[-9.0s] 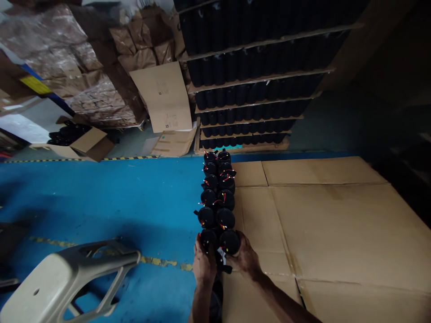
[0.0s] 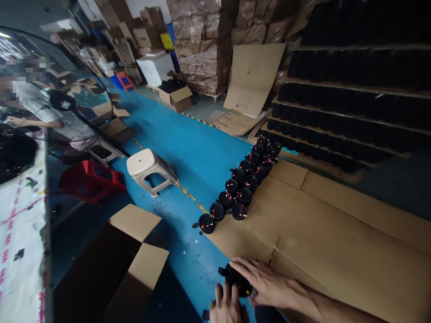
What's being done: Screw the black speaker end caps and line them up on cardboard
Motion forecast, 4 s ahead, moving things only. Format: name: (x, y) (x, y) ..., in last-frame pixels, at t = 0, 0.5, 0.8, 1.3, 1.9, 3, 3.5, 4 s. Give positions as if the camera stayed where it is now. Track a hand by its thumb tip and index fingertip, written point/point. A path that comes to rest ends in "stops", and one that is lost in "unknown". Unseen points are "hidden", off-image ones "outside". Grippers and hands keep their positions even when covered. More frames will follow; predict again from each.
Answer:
black speaker with wires: (237, 277) (233, 226) (233, 227) (235, 227) (232, 224) stops
black speaker with wires: (229, 315) (222, 246) (221, 236) stops
left hand: (236, 303)/(239, 284) (223, 246)/(221, 240) (223, 235)/(217, 231) (228, 241)/(214, 235) (226, 238)/(214, 233) unknown
right hand: (257, 294)/(230, 265) (236, 234)/(236, 218) (235, 233)/(236, 219) (235, 232)/(239, 220) (236, 231)/(232, 229) (237, 231)/(234, 231) (236, 230)/(234, 230) (228, 203)/(235, 190)

